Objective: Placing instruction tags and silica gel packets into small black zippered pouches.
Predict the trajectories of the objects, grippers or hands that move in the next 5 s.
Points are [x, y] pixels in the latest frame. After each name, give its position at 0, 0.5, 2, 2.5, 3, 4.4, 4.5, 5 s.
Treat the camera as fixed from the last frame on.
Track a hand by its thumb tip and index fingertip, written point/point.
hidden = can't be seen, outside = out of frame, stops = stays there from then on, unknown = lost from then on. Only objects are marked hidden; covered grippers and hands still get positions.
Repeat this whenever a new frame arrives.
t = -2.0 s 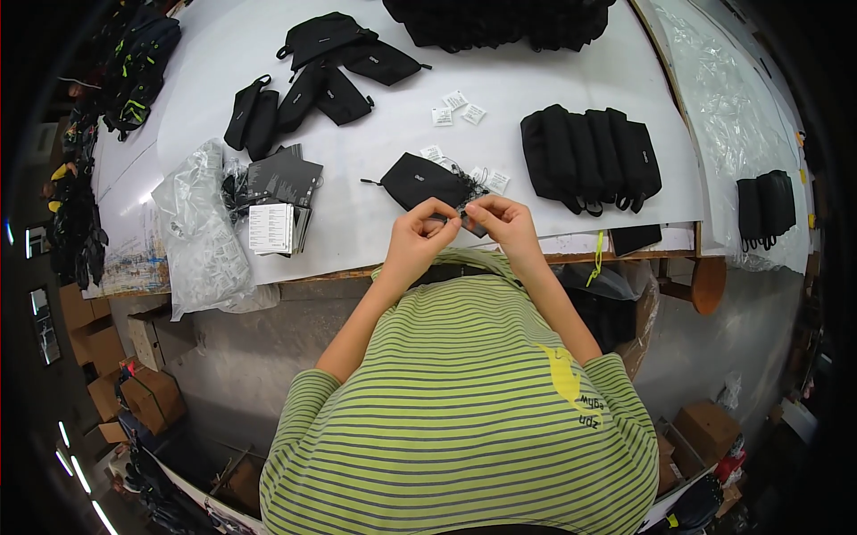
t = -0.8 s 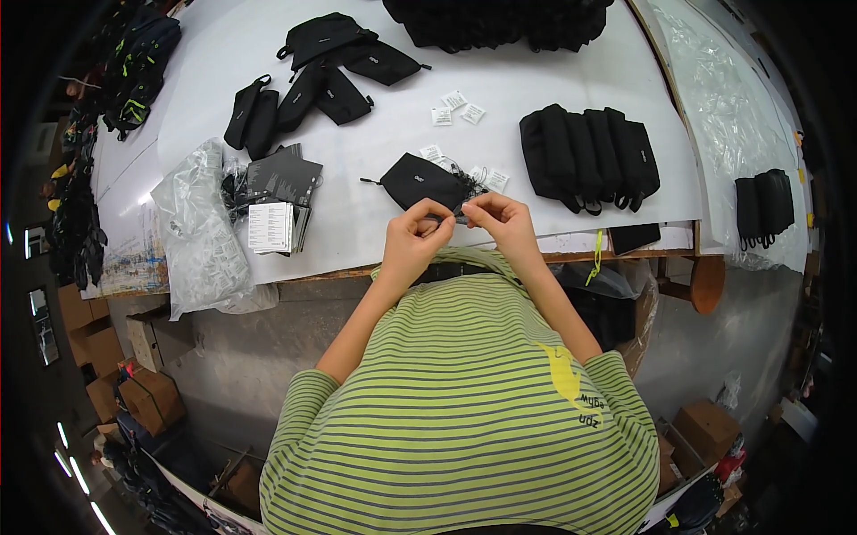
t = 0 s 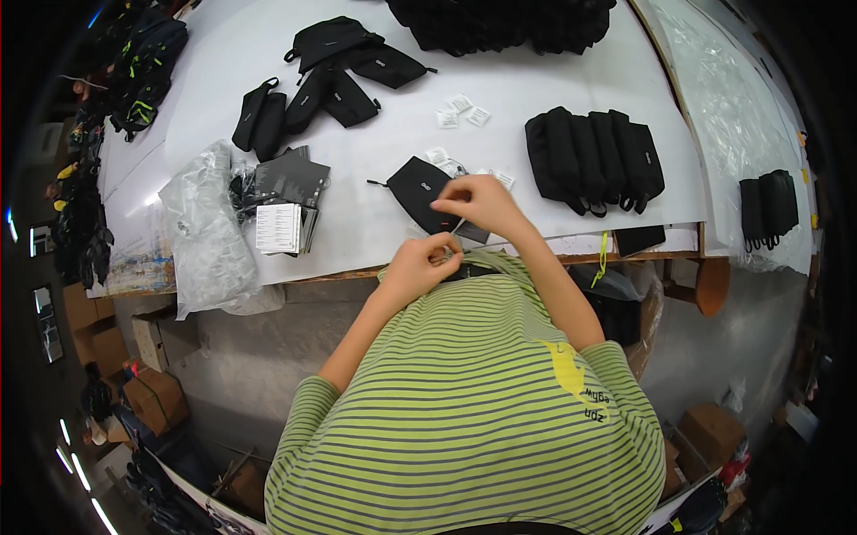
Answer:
black zippered pouch: [423, 191] [424, 192] [447, 233] [444, 254] [450, 267] [469, 235] [475, 221] [480, 210]
dark instruction tag with white label: [473, 231] [488, 245] [504, 272] [588, 231] [506, 133] hidden hidden hidden
left hand: [459, 257]/[452, 256] [433, 231]/[427, 209] [424, 246]/[419, 243] [419, 258]/[413, 250] [431, 285]/[431, 272] [415, 197]/[410, 188] [398, 196]/[384, 188] [430, 205]/[419, 198]
right hand: [437, 216]/[447, 208] [443, 196]/[443, 189] [484, 253]/[482, 252] [620, 218]/[585, 195] [511, 132]/[501, 154] [498, 252]/[496, 229] [509, 237]/[508, 218] [511, 237]/[509, 226]

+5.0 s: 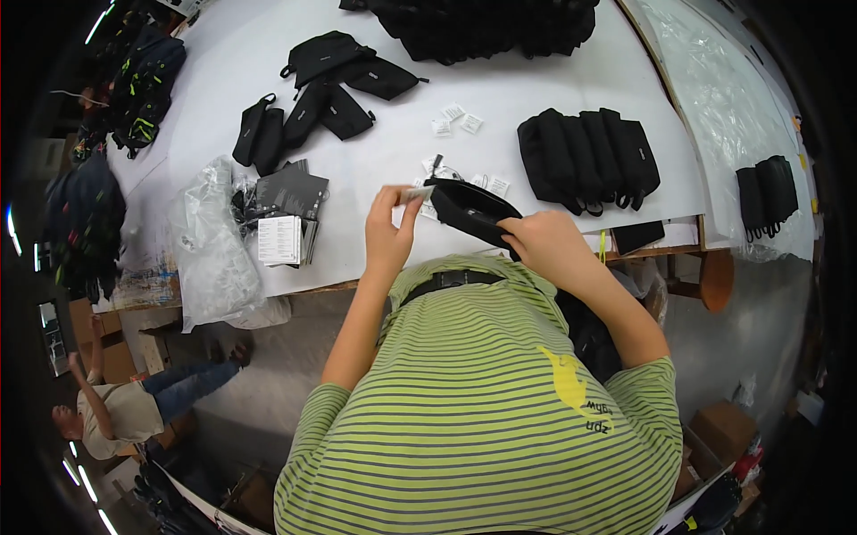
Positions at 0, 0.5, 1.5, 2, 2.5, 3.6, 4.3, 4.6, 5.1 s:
black zippered pouch: [474, 214] [427, 205] [462, 224] [443, 214] [400, 200] [465, 252] [598, 123] [667, 131] [643, 157]
left hand: [427, 211]/[416, 206] [419, 212]/[406, 188] [460, 211]/[455, 194] [430, 183]/[440, 174] [386, 170]/[398, 162] [425, 253]/[428, 214] [382, 220]/[377, 196] [317, 232]/[279, 217] [291, 238]/[284, 229]
right hand: [507, 239]/[505, 229] [484, 244]/[475, 224] [496, 166]/[483, 147] [478, 216]/[485, 208] [456, 275]/[463, 264] [506, 249]/[493, 212] [638, 156]/[640, 137] [675, 154]/[687, 142] [565, 163]/[566, 159]

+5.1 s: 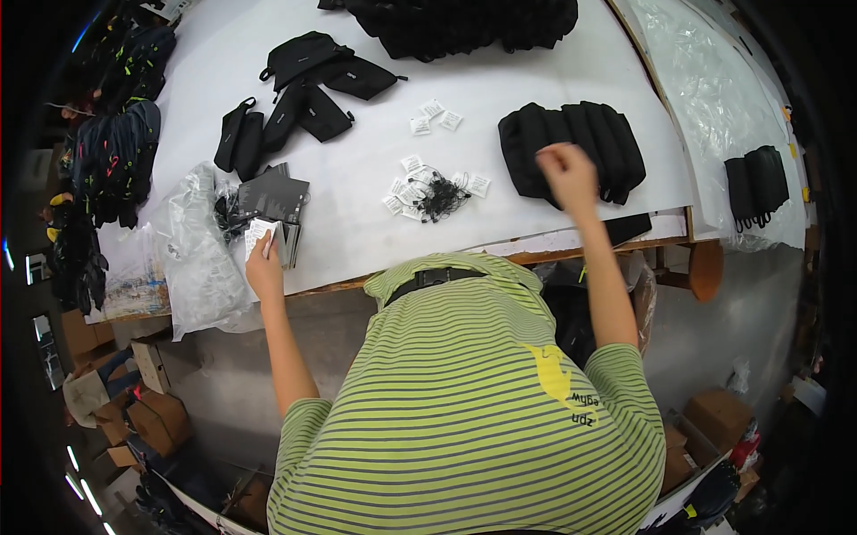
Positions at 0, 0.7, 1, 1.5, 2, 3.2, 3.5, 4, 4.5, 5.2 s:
black zippered pouch: [283, 118] [283, 118] [283, 118] [283, 118] [283, 118] [286, 118] [291, 128] [331, 175] [333, 176] [380, 205]
black zippered pouch: [324, 115] [324, 115] [324, 115] [324, 115] [324, 115] [324, 115] [313, 124] [363, 136] [360, 143] [387, 164]
dark instruction tag with white label: [260, 238] [364, 250] [368, 247] [379, 238] [419, 228] [442, 209] [445, 195] [445, 227] [421, 259] [415, 266]
thin black tag string: hidden [510, 199] [488, 195] [458, 209] [438, 211] [474, 211] [476, 199] [475, 212] [447, 223] [406, 227]
left hand: [275, 242]/[268, 234] [367, 251]/[360, 246] [368, 249]/[360, 237] [382, 237]/[379, 226] [430, 233]/[430, 209] [334, 124]/[288, 122] [303, 140]/[292, 127] [365, 194]/[387, 169] [388, 189]/[394, 178] [398, 234]/[392, 230]
right hand: [547, 158]/[549, 154] [533, 217]/[539, 214] [499, 203]/[503, 197] [458, 214]/[462, 214] [439, 219]/[447, 214] [474, 204]/[471, 211] [479, 194]/[475, 202] [477, 211]/[473, 214] [449, 224]/[448, 226] [416, 226]/[416, 218]

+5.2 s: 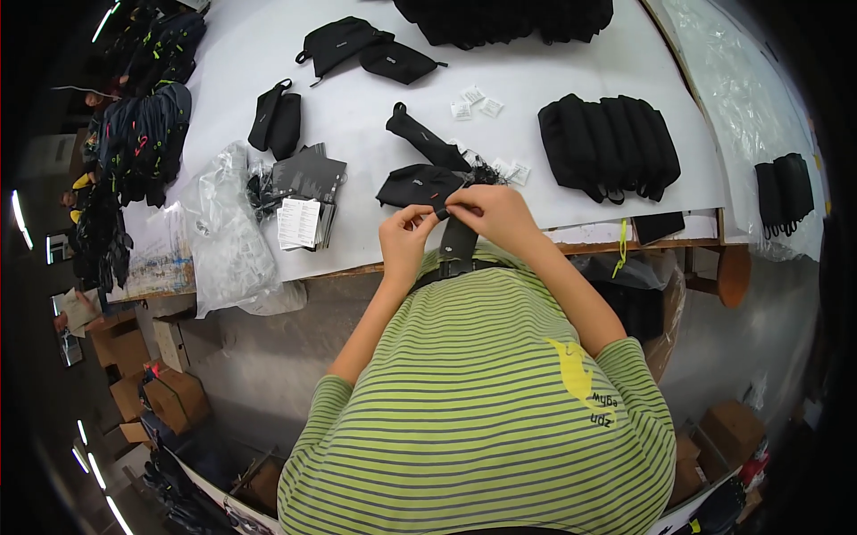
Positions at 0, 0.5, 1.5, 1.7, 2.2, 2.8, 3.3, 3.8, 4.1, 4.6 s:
black zippered pouch: [418, 187] [419, 185] [420, 186] [420, 186] [420, 186] [441, 202] [447, 189] [450, 196] [449, 201] [466, 224]
dark instruction tag with white label: [458, 241] [459, 240] [461, 239] [462, 237] [469, 236] [481, 230] [505, 239] [516, 250] [522, 256] [532, 266]
thin black tag string: [445, 209] [440, 200] [462, 198] [462, 196] [462, 202] [485, 191] hidden hidden hidden hidden
left hand: [436, 216]/[430, 212] [432, 203]/[429, 201] [453, 201]/[453, 201] [451, 198]/[451, 198] [456, 205]/[456, 199] [419, 229]/[426, 205] [432, 194]/[430, 180] [452, 224]/[453, 205] [451, 223]/[453, 209] [448, 235]/[443, 229]
right hand: [454, 208]/[454, 200] [451, 208]/[448, 198] [469, 194]/[470, 201] [469, 192]/[469, 199] [464, 202]/[471, 208] [486, 189]/[491, 199] [483, 208]/[480, 190] [492, 198]/[489, 186] [485, 206]/[484, 196] [496, 240]/[496, 195]

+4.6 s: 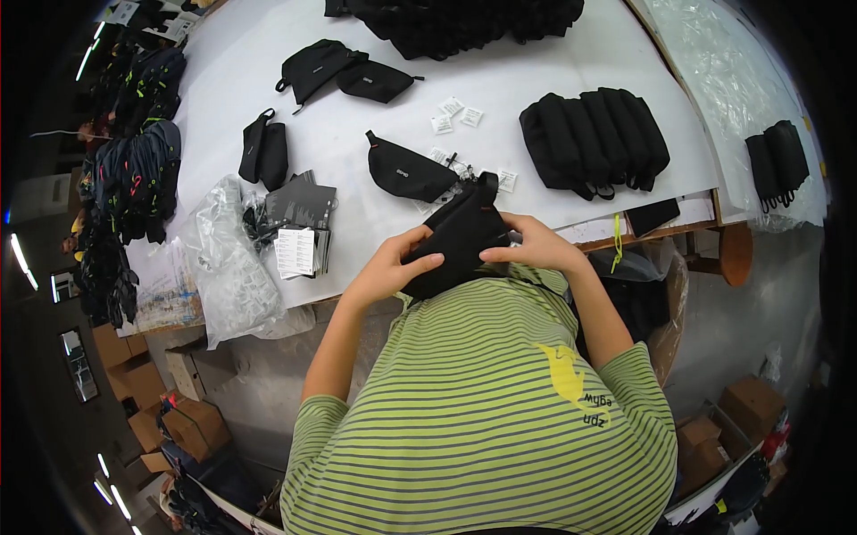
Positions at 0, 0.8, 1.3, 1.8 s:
black zippered pouch: [455, 241] [430, 268] [442, 268] [493, 224]
dark instruction tag with white label: [525, 274] [566, 159] [530, 139] hidden
left hand: [438, 254]/[434, 247] [408, 264]/[411, 265] [424, 269]/[426, 268] [479, 234]/[481, 221]
right hand: [487, 253]/[483, 207] [570, 161]/[571, 165] [530, 128]/[522, 138] [498, 204]/[502, 197]

